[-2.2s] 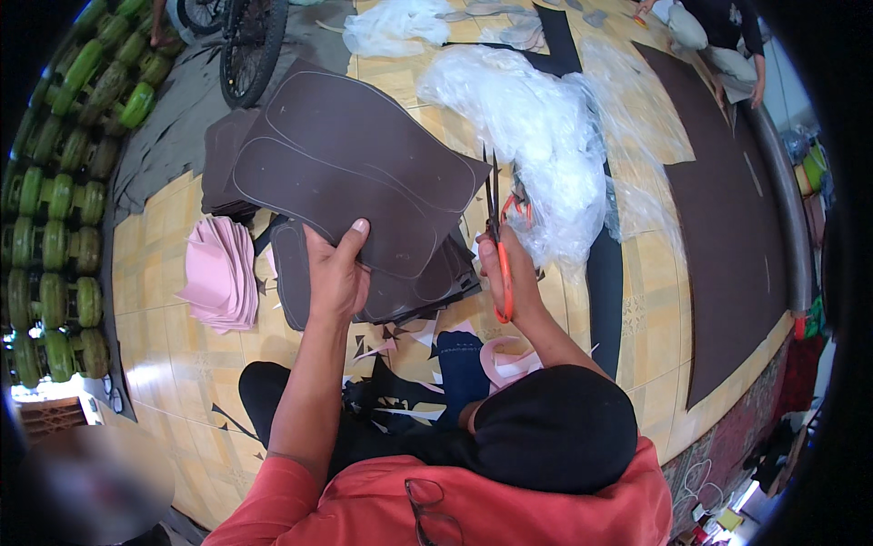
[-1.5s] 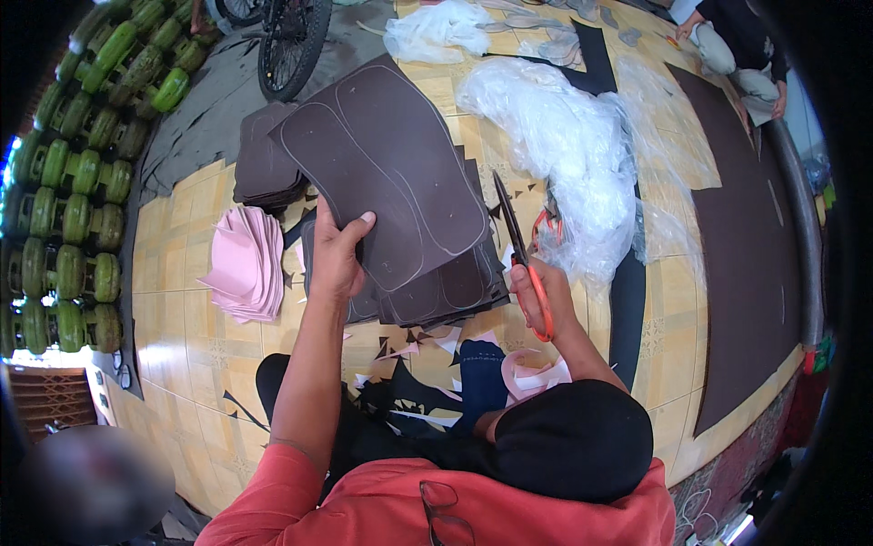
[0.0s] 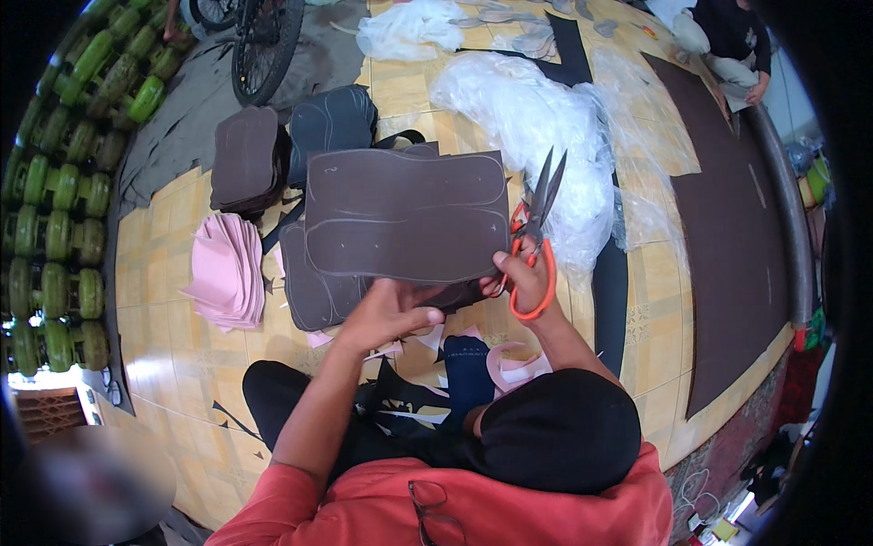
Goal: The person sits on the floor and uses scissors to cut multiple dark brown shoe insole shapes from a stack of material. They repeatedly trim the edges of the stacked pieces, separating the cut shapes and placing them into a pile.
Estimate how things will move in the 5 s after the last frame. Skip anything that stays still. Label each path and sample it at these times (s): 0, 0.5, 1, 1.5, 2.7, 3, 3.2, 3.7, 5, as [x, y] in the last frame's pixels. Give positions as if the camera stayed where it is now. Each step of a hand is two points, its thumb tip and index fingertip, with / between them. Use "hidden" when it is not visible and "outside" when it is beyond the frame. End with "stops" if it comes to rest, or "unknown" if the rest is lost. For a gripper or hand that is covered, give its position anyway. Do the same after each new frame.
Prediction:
orange-handled scissors: [535, 229] [512, 234] [507, 247] [507, 235] [517, 233] [511, 235] [506, 237] [508, 241] [513, 241]
brown sheet with insole outlines: [406, 216] [394, 195] [369, 194] [413, 286] [301, 275] [291, 275] stops
brown sheet with insole outlines: hidden hidden hidden hidden [404, 242] [404, 242] [404, 242] [404, 242] [361, 170]
left hand: [434, 291]/[432, 250] [377, 248]/[364, 217] [358, 235]/[349, 205] [362, 286]/[376, 251] [311, 287]/[281, 268] [339, 299]/[294, 280] [357, 304]/[319, 271] [359, 299]/[323, 269] [362, 218]/[341, 183]
right hand: [502, 255]/[494, 245] [499, 244]/[500, 243] [498, 258]/[505, 274] [494, 247]/[510, 258] [511, 248]/[508, 262] [507, 244]/[506, 265] [502, 246]/[502, 266] [501, 252]/[503, 269] [503, 248]/[498, 252]

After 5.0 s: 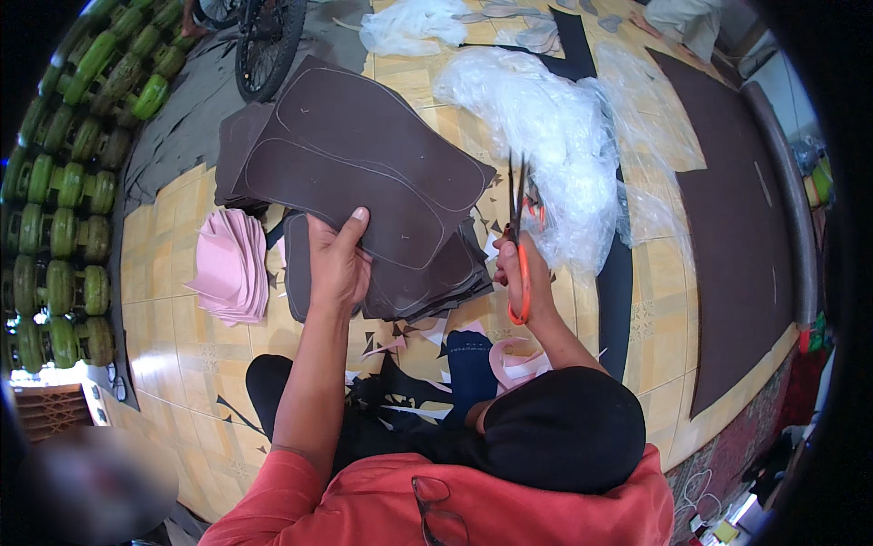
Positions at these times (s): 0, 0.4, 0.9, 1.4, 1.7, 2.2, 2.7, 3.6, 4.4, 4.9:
orange-handled scissors: [516, 235] [509, 230] [511, 237] [517, 226] [515, 237] [538, 220] [518, 228] [508, 233] [520, 231] [512, 230]
brown sheet with insole outlines: [362, 164] [380, 165] [374, 184] [422, 260] [402, 263] [398, 270] [384, 203] [385, 236] [306, 262] [298, 267]
left hand: [363, 212]/[343, 178] [379, 218]/[361, 183] [353, 217]/[345, 178] [381, 268]/[393, 221] [359, 267]/[376, 222] [336, 245]/[366, 235] [395, 247]/[389, 223] [360, 246]/[363, 227] [298, 264]/[289, 250] [396, 257]/[356, 242]
right hand: [505, 242]/[500, 246] [496, 242]/[499, 241] [499, 249]/[506, 263] [502, 243]/[517, 243] [502, 255]/[526, 262] [511, 243]/[509, 242] [500, 238]/[504, 242] [499, 246]/[504, 252] stops

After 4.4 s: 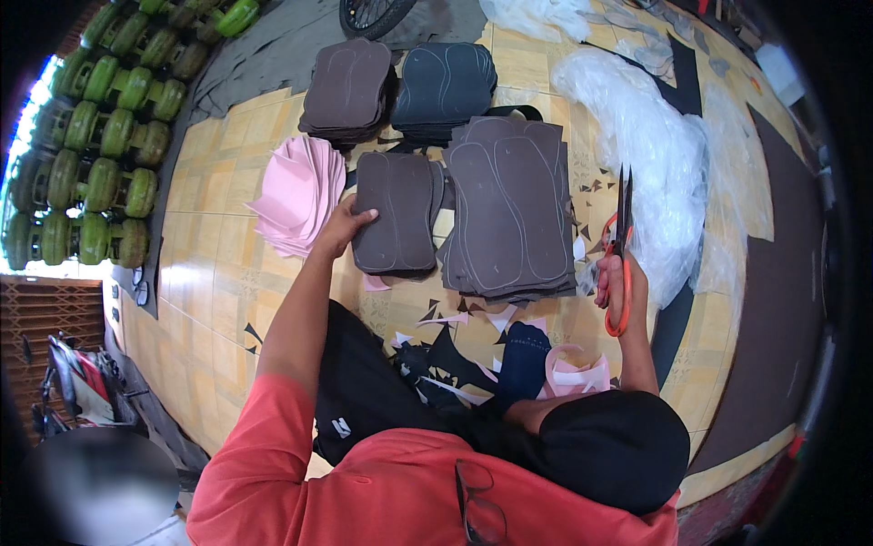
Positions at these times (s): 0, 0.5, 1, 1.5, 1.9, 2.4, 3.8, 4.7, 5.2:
orange-handled scissors: [619, 246] [613, 242] [625, 241] [608, 242] [609, 245] [603, 244] [613, 248] [611, 239] [599, 253]
brown sheet with insole outlines: [509, 212] [510, 207] [489, 132] [554, 148] [562, 154] [562, 152] [582, 258] [648, 176] [660, 170]
left hand: [377, 211]/[369, 194] [489, 232]/[449, 205] [460, 181]/[445, 152] [510, 195]/[496, 162] [511, 200]/[500, 168] [500, 185]/[491, 161] [465, 242]/[478, 215] [500, 214]/[490, 182] [478, 188]/[467, 157]
right hand: [613, 253]/[602, 267] [604, 251]/[600, 264] [612, 248]/[608, 264] [600, 249]/[596, 250] [603, 256]/[596, 257] [596, 257]/[591, 264] [606, 256]/[600, 275] [600, 249]/[598, 244] [590, 262]/[591, 284]

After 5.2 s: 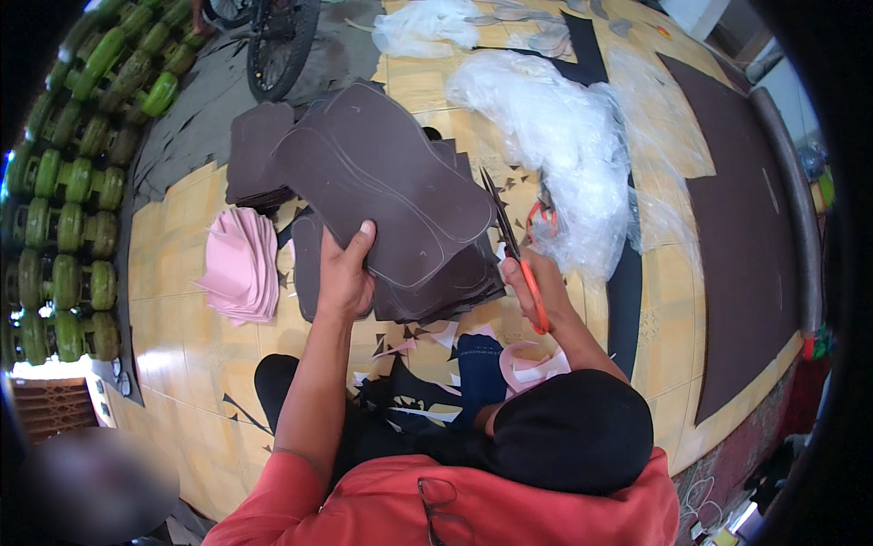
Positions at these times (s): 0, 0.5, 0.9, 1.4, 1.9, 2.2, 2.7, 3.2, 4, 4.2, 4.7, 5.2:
orange-handled scissors: [513, 250] [519, 235] [533, 234] [527, 240] [531, 234] [522, 237] [518, 237] [517, 246] [526, 243] [540, 226] [520, 239] [518, 236]
brown sheet with insole outlines: [382, 184] [354, 245] [281, 251] [311, 259] stops
brown sheet with insole outlines: hidden hidden [421, 231] [421, 231] [412, 220] [360, 179] [397, 174] [395, 182] [417, 268] [424, 289] [394, 203] [397, 197]
left hand: [372, 225]/[361, 198] [369, 258]/[368, 231] [293, 259]/[287, 244] [353, 258]/[331, 249] [377, 250]/[354, 236] [363, 225]/[340, 191] [403, 231]/[377, 194] [379, 234]/[366, 194] [370, 289]/[385, 239] [368, 284]/[383, 253] [418, 253]/[407, 226] [402, 251]/[392, 221]
right hand: [504, 261]/[516, 281] [514, 247]/[516, 255] [523, 245]/[520, 259] [517, 249]/[518, 265] [518, 244]/[520, 262] [511, 246]/[510, 257] [506, 246]/[510, 250] [508, 257]/[510, 268] [516, 255]/[521, 269] [520, 247]/[522, 249] [499, 256]/[493, 255] [502, 251]/[511, 248]

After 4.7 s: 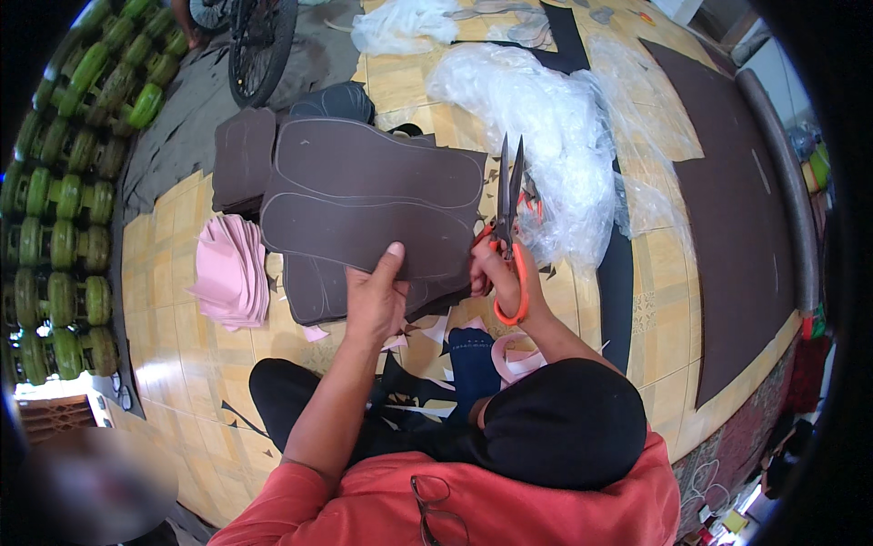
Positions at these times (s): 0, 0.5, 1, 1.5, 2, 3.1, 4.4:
brown sheet with insole outlines: [371, 199] [374, 193] [361, 192] [319, 226] [319, 262] [276, 265] [276, 265]
brown sheet with insole outlines: hidden hidden hidden [400, 228] [400, 228] [339, 171] [367, 201]
left hand: [401, 249]/[390, 222] [385, 247]/[374, 218] [346, 237]/[340, 210] [296, 253]/[283, 221] [303, 277]/[297, 264] [337, 215]/[318, 189] [343, 228]/[334, 198]
right hand: [484, 248]/[478, 247] [486, 242]/[497, 239] [491, 247]/[500, 261] [504, 239]/[507, 257] [502, 237]/[505, 258] [496, 241]/[508, 260] [513, 235]/[502, 249]

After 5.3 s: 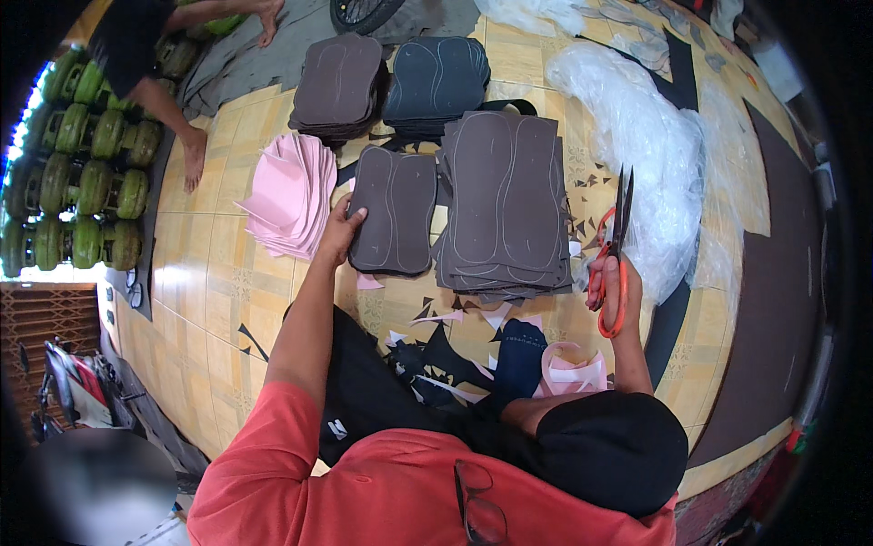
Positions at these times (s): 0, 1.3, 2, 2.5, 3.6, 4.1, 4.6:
orange-handled scissors: [614, 248] [596, 244] [598, 250] [616, 233] [627, 247] [617, 248] [595, 247]
brown sheet with insole outlines: [503, 194] [480, 129] [489, 137] [517, 235] [499, 218] [479, 186] [486, 262]
left hand: [367, 209]/[361, 194] [481, 195]/[468, 159] [489, 196]/[480, 164] [473, 252]/[479, 215] [455, 231]/[475, 229] [453, 212]/[452, 188] [444, 247]/[453, 232]
right hand: [611, 256]/[595, 268] [586, 251]/[579, 255] [592, 257]/[584, 272] [603, 242]/[602, 249] [595, 258]/[594, 247] [598, 253]/[587, 255] [582, 262]/[590, 259]

